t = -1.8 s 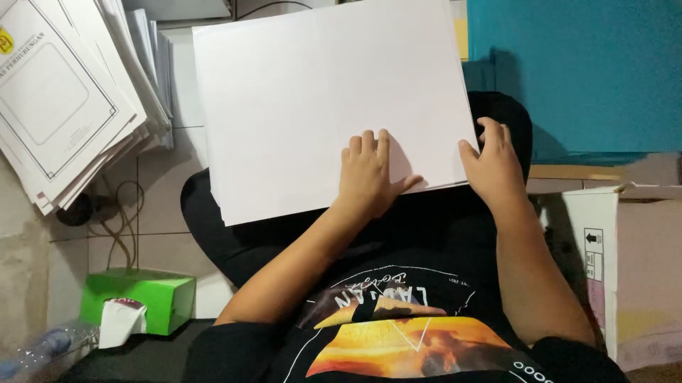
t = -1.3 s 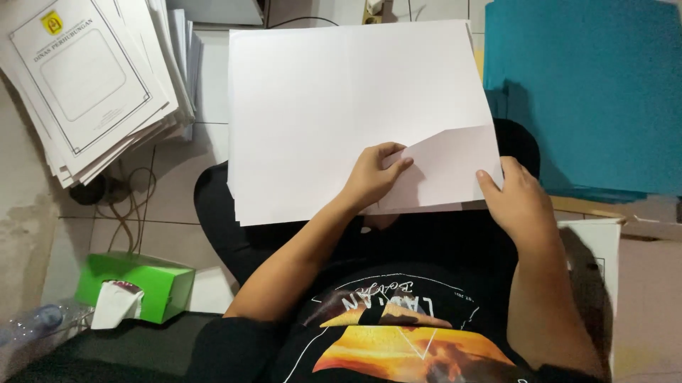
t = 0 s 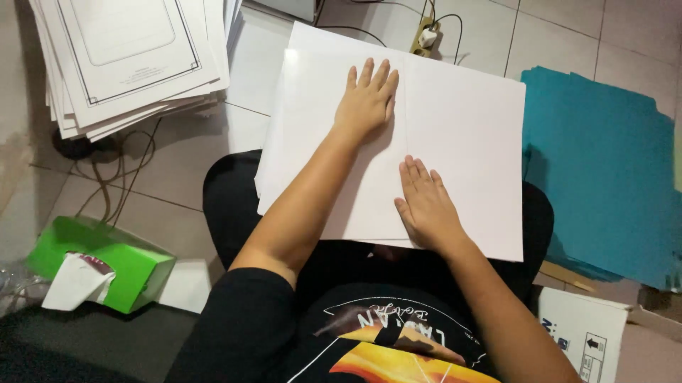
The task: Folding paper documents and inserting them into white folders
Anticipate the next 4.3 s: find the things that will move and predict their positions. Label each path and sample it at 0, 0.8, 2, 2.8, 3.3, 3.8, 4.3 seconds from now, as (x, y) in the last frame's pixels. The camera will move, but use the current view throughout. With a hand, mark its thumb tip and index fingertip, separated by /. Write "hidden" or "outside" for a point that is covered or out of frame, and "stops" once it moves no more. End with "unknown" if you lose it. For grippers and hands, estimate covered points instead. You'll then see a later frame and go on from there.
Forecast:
white printed folder: (341, 147) (340, 150) (346, 147) (344, 151) (357, 138) (361, 149) (352, 151)
left hand: (392, 97)/(395, 71) (391, 97)/(392, 71) (389, 142)/(388, 115) (416, 121)/(409, 92) (410, 75)/(404, 50) (398, 210)/(397, 174) (401, 255)/(417, 205)
right hand: (398, 200)/(403, 165) (396, 203)/(405, 172) (391, 171)/(401, 141) (398, 217)/(406, 184) (397, 179)/(405, 149) (399, 148)/(408, 120) (399, 93)/(408, 74)

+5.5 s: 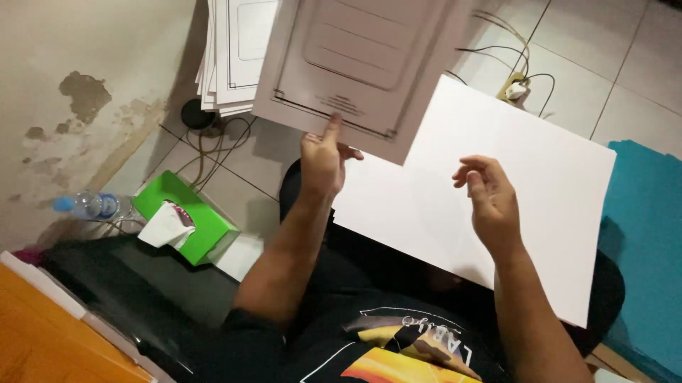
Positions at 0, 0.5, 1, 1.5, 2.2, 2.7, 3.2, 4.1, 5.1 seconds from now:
white printed folder: (368, 37) (289, 18) (293, 35) stops
white printed folder: (474, 197) (474, 197) (463, 185) (482, 186) (428, 163) (412, 165) (413, 183) (406, 178) (414, 181)
left hand: (339, 121)/(343, 130) (284, 72)/(266, 84) (471, 285)/(481, 251) (510, 286)/(501, 269) (414, 172)/(421, 150) (485, 150)/(494, 131) (471, 141)/(476, 120) (494, 126)/(503, 114) (493, 125)/(504, 112)
right hand: (472, 174)/(462, 160) (489, 222)/(478, 216) (590, 294)/(599, 293) (675, 292)/(632, 257) (456, 234)/(474, 207) (458, 234)/(473, 208) (479, 128)/(492, 108) (459, 232)/(468, 199) (437, 207)/(434, 202)

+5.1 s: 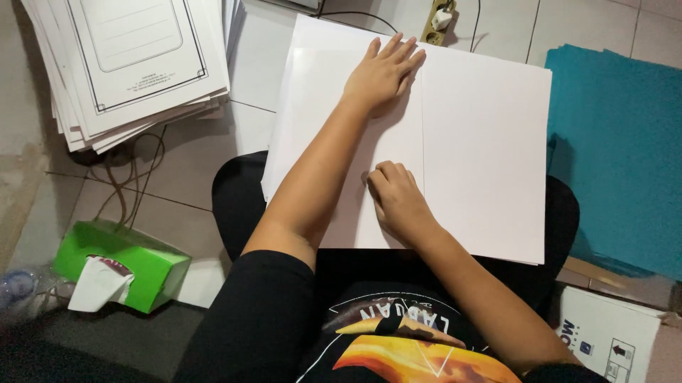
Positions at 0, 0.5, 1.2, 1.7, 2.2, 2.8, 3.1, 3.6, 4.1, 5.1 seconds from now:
white printed folder: (354, 151) (356, 151) (354, 151) (352, 150) (360, 154) (411, 156) (422, 60) (108, 2) (117, 29) (117, 29)
white printed folder: hidden hidden hidden hidden hidden hidden hidden (408, 145) (408, 145) (422, 132)
left hand: (414, 73)/(424, 52) (414, 71)/(423, 52) (408, 70)/(415, 47) (415, 76)/(426, 55) (429, 234)/(439, 196) (345, 235)/(362, 233) (327, 181)/(331, 184) (126, 78)/(142, 86) (374, 183)/(370, 177) (406, 208)/(418, 187)
right hand: (373, 186)/(369, 181) (397, 190)/(380, 181) (396, 178)/(394, 145) (409, 189)/(420, 151) (437, 204)/(453, 170) (451, 208)/(452, 189) (439, 172)/(445, 151) (363, 172)/(359, 164) (393, 175)/(385, 165) (555, 190)/(502, 166)

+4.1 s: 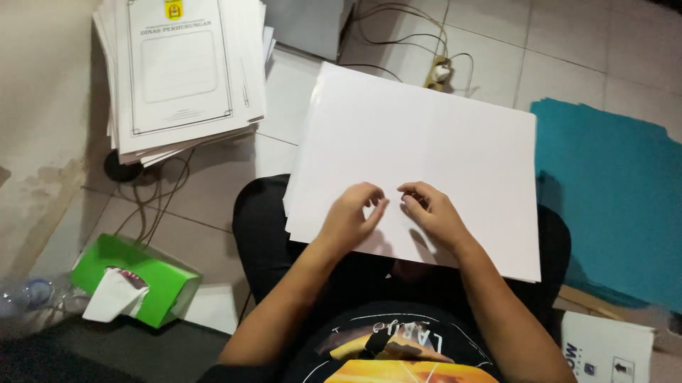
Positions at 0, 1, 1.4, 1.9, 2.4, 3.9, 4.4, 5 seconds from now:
white printed folder: (418, 170) (430, 161) (375, 165) (364, 159) (364, 166) (365, 171) (373, 185) (437, 162)
left hand: (388, 203)/(385, 198) (415, 228)/(426, 210) (325, 148)/(319, 130) (415, 146)/(420, 124) (405, 141)/(408, 119) (437, 108)/(438, 88) (412, 291)/(438, 242) (407, 241)/(411, 237)
right hand: (405, 196)/(398, 189) (545, 207)/(499, 188) (406, 225)/(420, 194) (414, 195)/(427, 168) (413, 126)/(421, 102) (417, 235)/(426, 200) (461, 226)/(465, 193) (459, 218)/(469, 200)

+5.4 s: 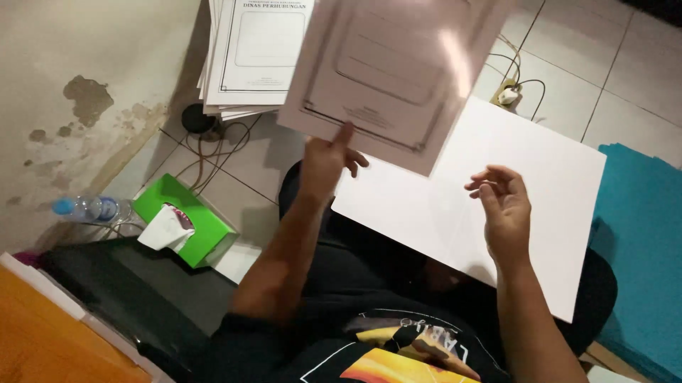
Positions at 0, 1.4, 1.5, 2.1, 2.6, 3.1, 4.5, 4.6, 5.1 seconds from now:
white printed folder: (394, 48) (278, 36) stops
white printed folder: (469, 202) (488, 189) (486, 190) (492, 189) (491, 192) (500, 188) (440, 191) (437, 188) (432, 189)
left hand: (347, 127)/(358, 154) (473, 277)/(485, 240) (480, 286)/(498, 233) (496, 275)/(487, 236) (492, 271)/(486, 232) (524, 223)/(522, 223) (482, 169)/(489, 146) (480, 167)/(485, 144) (481, 163)/(484, 138)
right hand: (482, 188)/(490, 167) (586, 291)/(581, 286) (576, 287)/(578, 282) (579, 287)/(583, 283) (581, 288)/(585, 282) (639, 297)/(652, 283) (482, 200)/(494, 174) (485, 161)/(494, 137) (486, 212)/(495, 188)

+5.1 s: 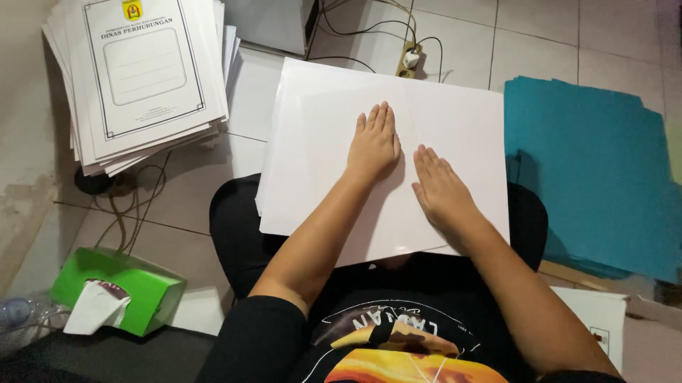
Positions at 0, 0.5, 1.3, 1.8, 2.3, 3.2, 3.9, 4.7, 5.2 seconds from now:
white printed folder: (357, 176) (356, 176) (356, 176) (365, 173) (389, 121) (162, 60) stops
white printed folder: hidden hidden hidden hidden hidden (385, 160) (391, 165) (331, 149) (331, 151)
left hand: (394, 136)/(391, 111) (397, 96)/(400, 76) (400, 100)/(402, 77) (380, 255)/(390, 216) (351, 218)/(356, 198) (198, 134)/(167, 136) (302, 204)/(270, 186) (290, 190)/(274, 179) (362, 158)/(359, 137)
right hand: (413, 183)/(415, 156) (424, 225)/(425, 193) (414, 223)/(422, 191) (437, 207)/(438, 182) (408, 200)/(418, 186) (340, 190)/(337, 184) (487, 229)/(515, 218) (363, 208)/(375, 177) (364, 211)/(380, 179)

